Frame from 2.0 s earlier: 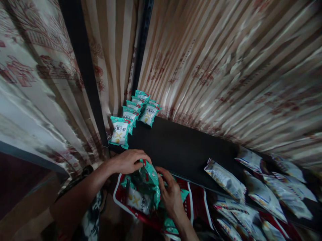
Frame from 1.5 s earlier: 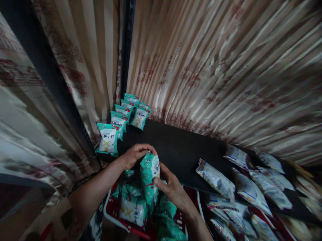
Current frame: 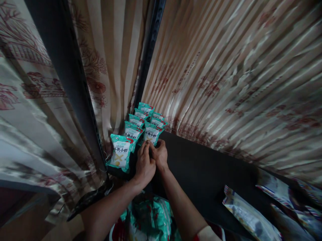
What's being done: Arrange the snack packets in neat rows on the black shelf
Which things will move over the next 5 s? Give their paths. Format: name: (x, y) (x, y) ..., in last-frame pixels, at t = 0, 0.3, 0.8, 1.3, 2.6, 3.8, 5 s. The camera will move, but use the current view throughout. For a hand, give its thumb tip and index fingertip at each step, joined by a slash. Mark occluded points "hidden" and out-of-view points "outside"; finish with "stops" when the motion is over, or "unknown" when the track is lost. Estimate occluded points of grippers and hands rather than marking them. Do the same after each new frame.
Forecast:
teal snack packet: hidden hidden hidden outside outside (171, 200) (147, 148)
left hand: (149, 160)/(151, 142) (148, 160)/(150, 144) (149, 164)/(153, 151) outside outside (156, 201)/(156, 195) (141, 174)/(141, 159)
right hand: (150, 141)/(156, 141) (150, 143)/(155, 142) (160, 156)/(165, 150) outside outside (183, 215)/(170, 199) (148, 157)/(149, 151)

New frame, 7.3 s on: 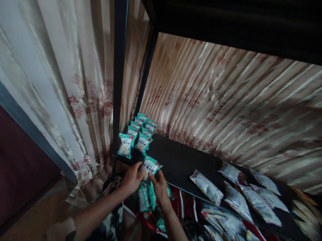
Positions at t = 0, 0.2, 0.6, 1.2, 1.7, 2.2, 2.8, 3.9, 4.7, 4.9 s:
teal snack packet: (150, 168) (146, 160) (141, 151) (141, 149) (141, 149) (141, 148) (140, 150) (143, 149) stops
left hand: (142, 173)/(142, 164) (138, 174)/(139, 161) (131, 166)/(133, 156) (132, 166)/(139, 156) (132, 165)/(139, 154) (133, 165)/(140, 155) (135, 180)/(142, 176) (143, 153)/(145, 144) stops
right hand: (150, 173)/(150, 167) (147, 163)/(149, 158) (142, 154)/(144, 149) (142, 154)/(145, 149) (150, 150)/(146, 150) (151, 152)/(147, 150) (156, 195)/(154, 192) (153, 134)/(153, 133) (153, 131)/(152, 130) (151, 131)/(151, 129)

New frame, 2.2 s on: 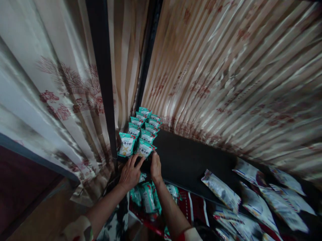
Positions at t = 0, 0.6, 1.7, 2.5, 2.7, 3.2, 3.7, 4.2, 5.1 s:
left hand: (136, 170)/(144, 159) (139, 188)/(147, 183) (146, 155)/(149, 145) (146, 154)/(148, 144) (146, 154)/(148, 144) (147, 154)/(146, 142) (146, 154)/(145, 143) (147, 153)/(143, 142) (151, 155)/(145, 144)
right hand: (156, 155)/(151, 151) (163, 202)/(161, 197) (158, 132)/(157, 131) (157, 129)/(156, 127) (155, 128)/(155, 125) (159, 129)/(159, 126) (155, 128)/(155, 132) (154, 139)/(154, 136) (171, 160)/(169, 158)

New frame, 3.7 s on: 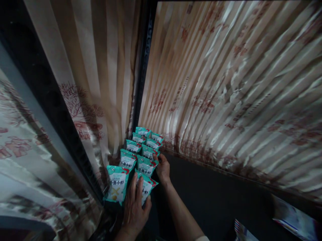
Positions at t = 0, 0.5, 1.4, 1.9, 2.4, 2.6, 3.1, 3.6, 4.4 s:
left hand: (143, 195)/(142, 178) (144, 193)/(138, 177) (150, 199)/(141, 183) outside outside outside outside outside outside
right hand: (155, 155)/(155, 158) (154, 171)/(154, 166) (179, 209)/(176, 203) outside outside outside outside outside outside/(188, 217)

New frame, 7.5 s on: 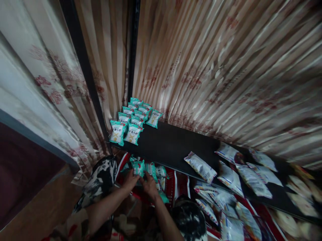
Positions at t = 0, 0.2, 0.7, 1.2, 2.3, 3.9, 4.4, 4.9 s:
teal snack packet: (138, 169) (137, 174) (136, 177) (147, 169) (155, 123) (153, 121) stops
teal snack packet: hidden hidden hidden hidden hidden (127, 170) (131, 170) (140, 175)
right hand: (141, 177)/(142, 172) (142, 176)/(141, 172) (145, 176)/(145, 171) (152, 171)/(149, 166) (156, 127)/(157, 123) (130, 182)/(131, 170) (131, 178)/(133, 169) (144, 180)/(143, 173)

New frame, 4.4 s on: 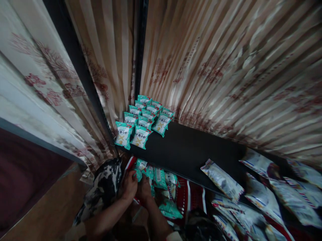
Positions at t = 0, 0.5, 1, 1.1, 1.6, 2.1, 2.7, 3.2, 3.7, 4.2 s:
teal snack packet: (138, 175) (148, 185) (162, 194) (165, 192) (159, 160) (164, 138) (160, 131) stops
left hand: (135, 178)/(137, 172) (140, 185)/(142, 174) (154, 202)/(164, 182) (157, 200)/(163, 181) (159, 165)/(155, 158) (161, 147)/(158, 136) (159, 145)/(158, 135) (154, 156)/(158, 152) (139, 170)/(141, 160) (142, 168)/(146, 163)
right hand: (138, 184)/(140, 174) (153, 194)/(151, 183) (168, 202)/(162, 180) (168, 198)/(162, 177) (168, 173)/(166, 161) (166, 144)/(164, 143) (161, 136)/(161, 134) (167, 149)/(166, 146) (147, 172)/(145, 166) unknown

